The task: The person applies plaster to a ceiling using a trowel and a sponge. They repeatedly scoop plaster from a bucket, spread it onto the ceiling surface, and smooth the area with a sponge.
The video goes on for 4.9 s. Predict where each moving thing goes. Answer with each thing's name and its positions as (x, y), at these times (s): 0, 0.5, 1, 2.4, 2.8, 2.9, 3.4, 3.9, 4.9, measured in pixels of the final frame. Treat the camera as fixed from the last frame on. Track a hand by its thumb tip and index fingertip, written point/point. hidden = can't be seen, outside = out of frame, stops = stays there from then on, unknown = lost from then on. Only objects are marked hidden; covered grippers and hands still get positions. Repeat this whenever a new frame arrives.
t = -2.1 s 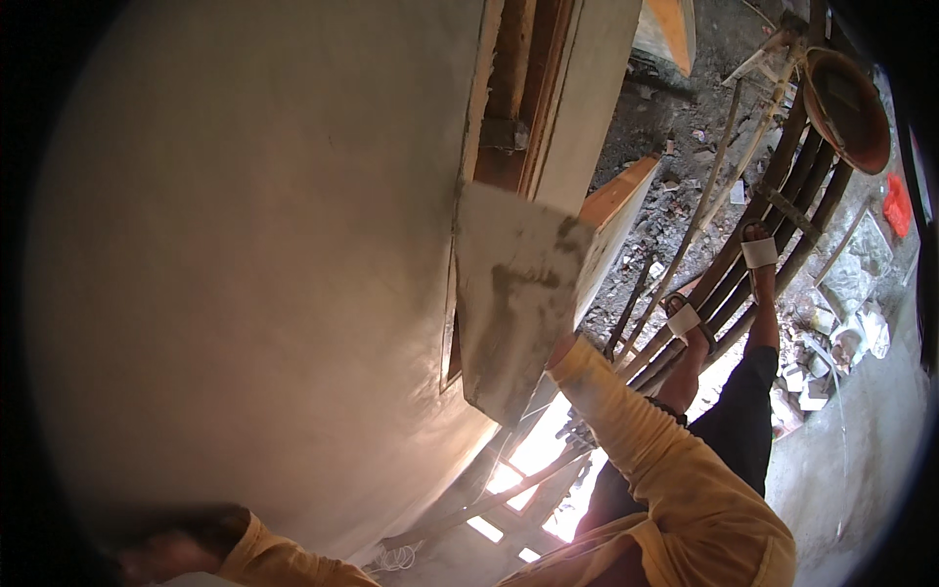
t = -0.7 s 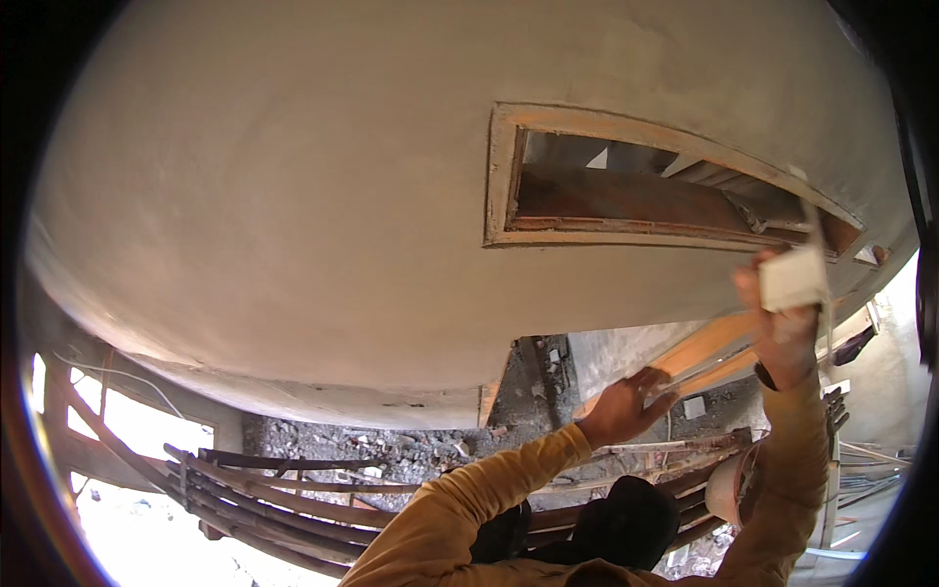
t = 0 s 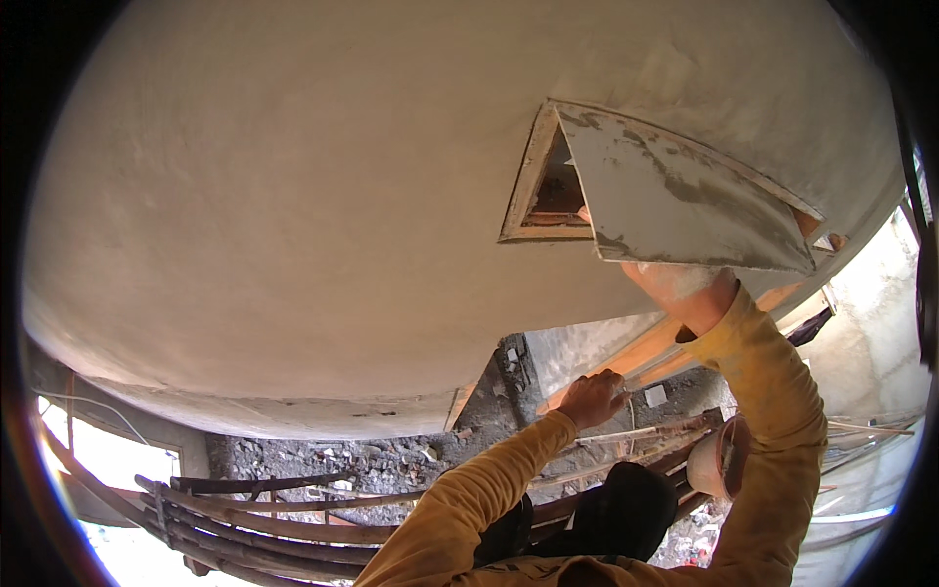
large flat plastering trowel: (675, 198) (674, 186) (669, 182) (673, 174) (679, 169) (698, 170) (774, 207) (721, 190) (743, 191)
left hand: (626, 398)/(618, 382) (623, 391)/(615, 377) (621, 389)/(612, 374) (614, 381)/(604, 367) (611, 378)/(601, 365) (611, 380)/(600, 366) (628, 358)/(624, 338) (618, 267)/(612, 226) (602, 243)/(594, 205)
right hand: (622, 247)/(619, 225) (607, 220)/(611, 182) (605, 228)/(601, 176) (595, 211)/(625, 188) (602, 204)/(626, 178) (624, 206)/(644, 179) (720, 224)/(735, 196) (672, 213)/(670, 178) (698, 204)/(708, 177)

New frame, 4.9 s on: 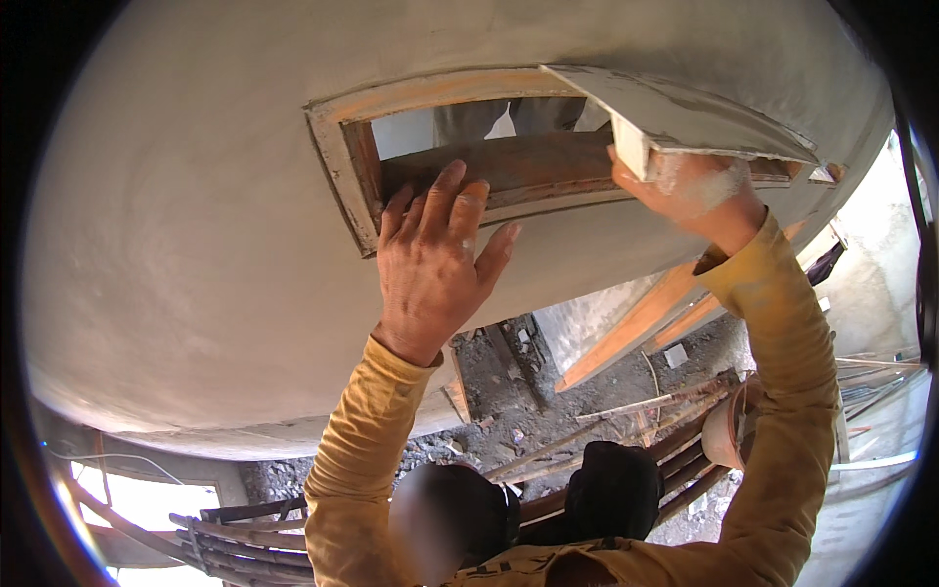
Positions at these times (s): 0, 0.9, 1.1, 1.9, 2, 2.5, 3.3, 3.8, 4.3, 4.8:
large flat plastering trowel: (678, 120) (699, 159) (660, 147) (723, 143) (742, 144) (699, 141) (778, 153) (715, 146) (737, 139) (748, 161)
left hand: (503, 227)/(479, 187) (487, 218)/(466, 182) (496, 221)/(468, 186) (483, 223)/(462, 186) (481, 221)/(460, 186) (484, 222)/(460, 188) (474, 223)/(456, 187) (481, 220)/(460, 186) (483, 221)/(464, 186) (490, 221)/(464, 188)
right hand: (620, 152)/(624, 114) (632, 188)/(638, 154) (591, 180)/(597, 142) (674, 163)/(677, 131) (693, 160)/(703, 131) (658, 168)/(649, 142) (734, 170)/(744, 143) (671, 167)/(667, 139) (691, 160)/(694, 133) (690, 185)/(708, 153)

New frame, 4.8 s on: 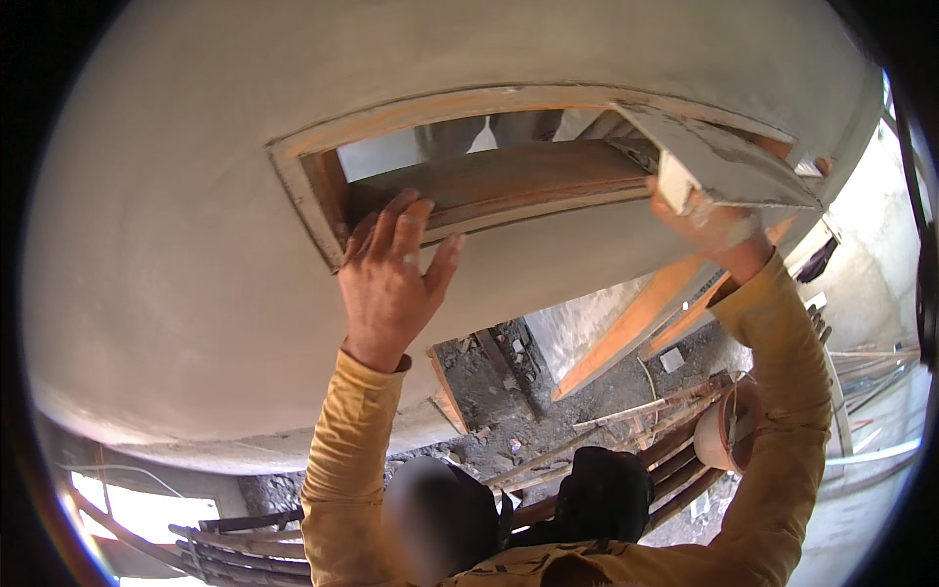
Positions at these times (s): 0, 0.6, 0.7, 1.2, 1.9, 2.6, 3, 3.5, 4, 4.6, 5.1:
large flat plastering trowel: (712, 158) (520, 133) (500, 128) (468, 129) (583, 134) (683, 137) (715, 141) (751, 144) (778, 260) (644, 481) (680, 448)
left hand: (450, 236)/(423, 207) (474, 247)/(444, 199) (473, 248)/(443, 196) (478, 244)/(448, 196) (477, 248)/(447, 214) (448, 237)/(424, 207) (438, 234)/(415, 207) (418, 233)/(396, 203) (412, 227)/(387, 197) (476, 156)/(441, 136) (489, 143)/(461, 138)
right hand: (652, 188)/(668, 154) (455, 205)/(447, 174) (437, 205)/(433, 174) (405, 200)/(418, 173) (519, 181)/(528, 156) (632, 166)/(640, 136) (671, 163)/(678, 138) (712, 166)/(720, 140) (745, 268)/(755, 253) (595, 463)/(608, 449) (652, 444)/(662, 420)

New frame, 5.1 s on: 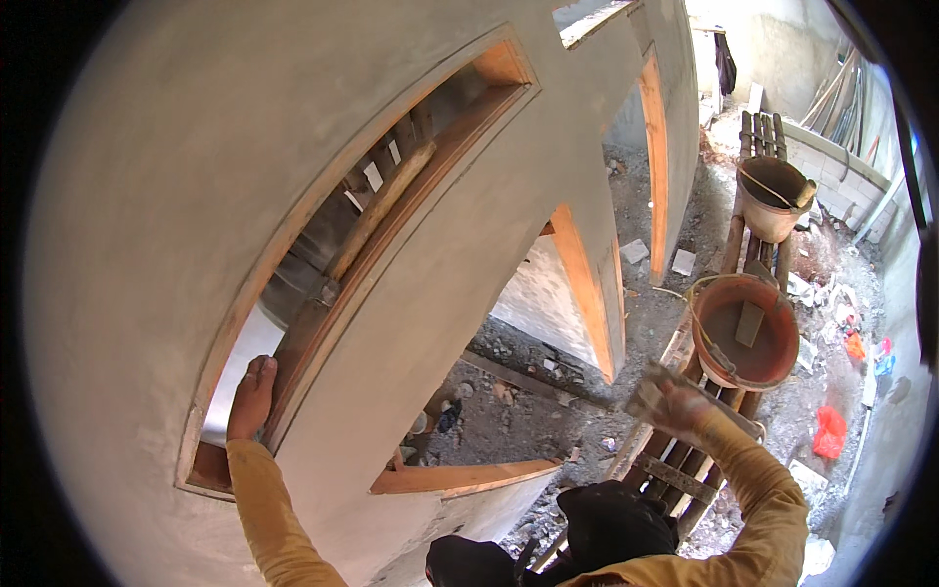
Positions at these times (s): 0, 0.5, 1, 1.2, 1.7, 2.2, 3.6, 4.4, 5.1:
large flat plastering trowel: (690, 404) (592, 170) (497, 107) (495, 102) (489, 95) (465, 94) (386, 184) (323, 259) (285, 302)
left hand: (268, 361)/(267, 357) (270, 352)/(273, 358) (277, 370)/(272, 368) (276, 371)/(273, 369) (277, 372)/(274, 367) (277, 365)/(275, 360) (284, 344)/(281, 347) (294, 337)/(284, 328) (284, 305)/(272, 280)
right hand: (651, 424)/(653, 388) (619, 106)/(612, 93) (561, 43)/(531, 56) (558, 39)/(530, 46) (548, 30)/(528, 36) (532, 39)/(516, 41) (462, 90)/(437, 105) (387, 161)/(374, 170) (359, 191)/(345, 201)

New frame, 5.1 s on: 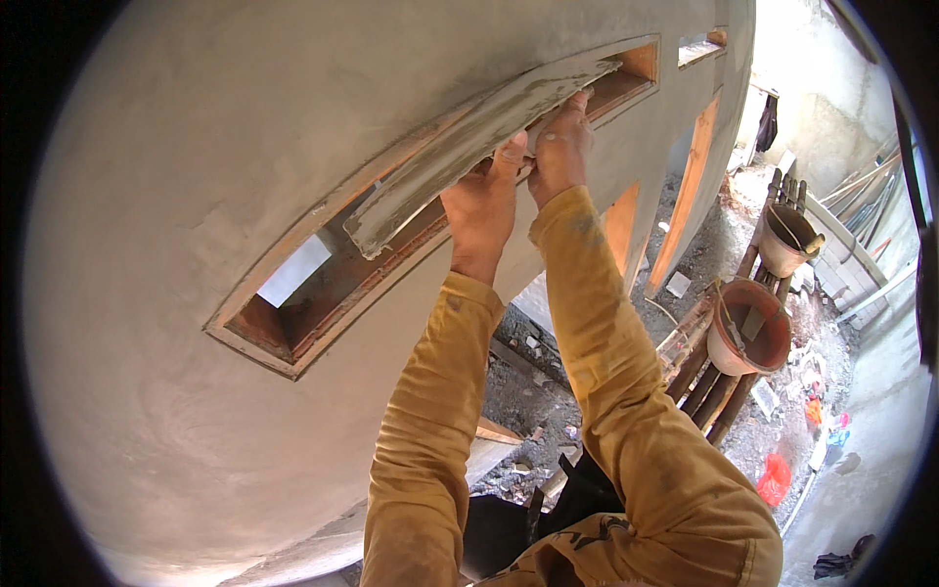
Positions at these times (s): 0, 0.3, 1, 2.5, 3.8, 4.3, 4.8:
large flat plastering trowel: (469, 147) (446, 169) (360, 231) (249, 363) (768, 304) (777, 273) (755, 297)
left hand: (524, 135)/(496, 115) (496, 156)/(469, 134) (400, 231)/(367, 202) (239, 416)/(242, 397) (287, 277)/(260, 268) (304, 274)/(271, 270) (306, 266)/(274, 261)
right hand: (584, 93)/(547, 96) (564, 105)/(531, 103) (492, 147)/(457, 155) (299, 330)/(303, 319) (760, 286)/(776, 277) (771, 269)/(779, 257) (757, 292)/(763, 277)

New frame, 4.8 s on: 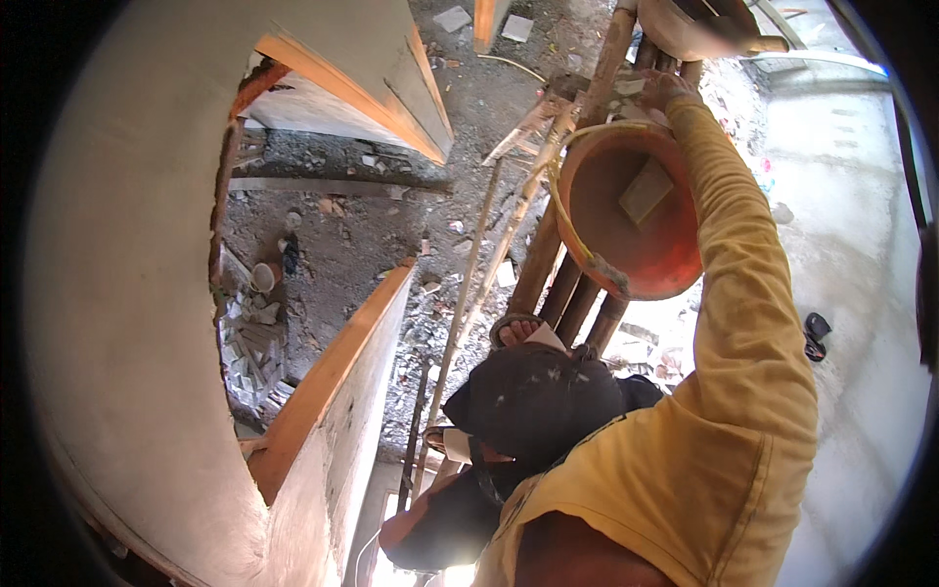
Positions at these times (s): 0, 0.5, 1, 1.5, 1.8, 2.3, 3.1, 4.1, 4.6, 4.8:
small yellow sponge float: (646, 191) hidden hidden hidden (700, 192) hidden hidden hidden outside hidden
left hand: (163, 548)/(156, 554) (190, 566)/(183, 569) (192, 560)/(182, 569) (189, 561)/(181, 568) (210, 582)/outside (394, 490)/(370, 475) (396, 454)/(373, 433) (401, 469)/(377, 440) (402, 485)/(376, 451) (397, 497)/(371, 462)
right hand: (644, 89)/(652, 62) (636, 180)/(635, 155) (634, 154)/(643, 146) (654, 175)/(656, 153) (657, 142)/(658, 115) unknown

